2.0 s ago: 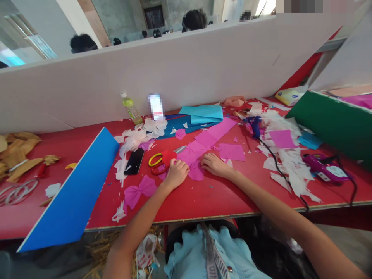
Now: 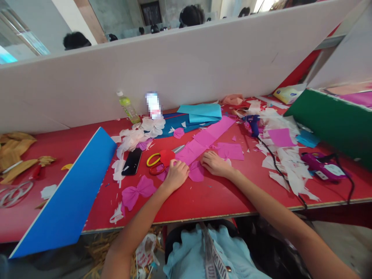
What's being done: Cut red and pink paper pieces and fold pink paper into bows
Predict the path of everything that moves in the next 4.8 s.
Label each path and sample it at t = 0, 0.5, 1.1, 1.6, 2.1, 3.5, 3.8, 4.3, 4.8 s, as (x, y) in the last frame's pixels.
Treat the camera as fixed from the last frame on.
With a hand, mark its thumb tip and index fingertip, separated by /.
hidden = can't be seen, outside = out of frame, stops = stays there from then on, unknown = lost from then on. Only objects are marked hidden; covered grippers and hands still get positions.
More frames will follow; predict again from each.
right hand: (202, 164)/(202, 166) (197, 171)/(197, 172) (196, 171)/(197, 171) (196, 170)/(197, 170) (196, 169)/(198, 171) (194, 168)/(195, 170) (195, 168)/(195, 169) (199, 167)/(200, 168) (201, 165)/(201, 166)

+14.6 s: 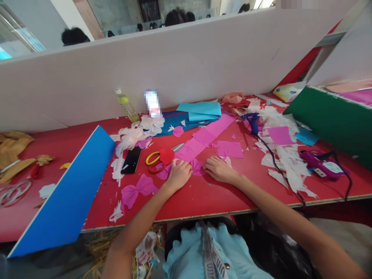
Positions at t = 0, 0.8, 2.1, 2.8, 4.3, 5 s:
right hand: (205, 170)/(204, 171) (203, 168)/(201, 168) (198, 170)/(197, 172) (197, 169)/(197, 170) (199, 172)/(200, 173) (199, 173)/(200, 173)

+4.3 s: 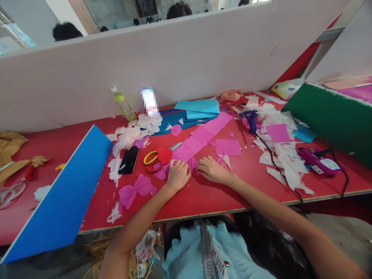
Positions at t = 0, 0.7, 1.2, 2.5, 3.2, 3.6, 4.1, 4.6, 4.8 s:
right hand: (197, 172)/(198, 172) (197, 172)/(199, 173) (198, 171)/(200, 172) (203, 170)/(204, 171) (204, 166)/(204, 167) (202, 170)/(202, 171) (202, 169)/(204, 171) stops

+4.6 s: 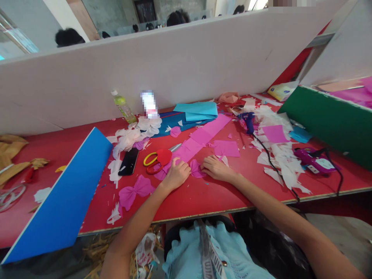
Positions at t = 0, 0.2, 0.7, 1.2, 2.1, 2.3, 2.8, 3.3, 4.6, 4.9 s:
small pleated pink paper bow piece: (196, 168) (197, 168) (195, 164) (185, 155) (186, 155) (186, 155) (186, 155) (187, 156) (187, 157) (188, 161)
left hand: (190, 171)/(189, 172) (190, 171)/(189, 172) (189, 169)/(188, 169) (181, 162)/(181, 162) (183, 162)/(183, 164) (183, 162)/(183, 163) (183, 162)/(183, 164) (184, 164)/(184, 165) (184, 165)/(183, 167) (186, 168)/(184, 171)
right hand: (202, 169)/(203, 171) (203, 169)/(204, 170) (207, 160)/(203, 160) (200, 151)/(187, 164) (203, 152)/(187, 164) (203, 153)/(186, 164) (203, 153)/(185, 165) (204, 151)/(188, 162) (193, 166)/(188, 166) (198, 162)/(196, 157)

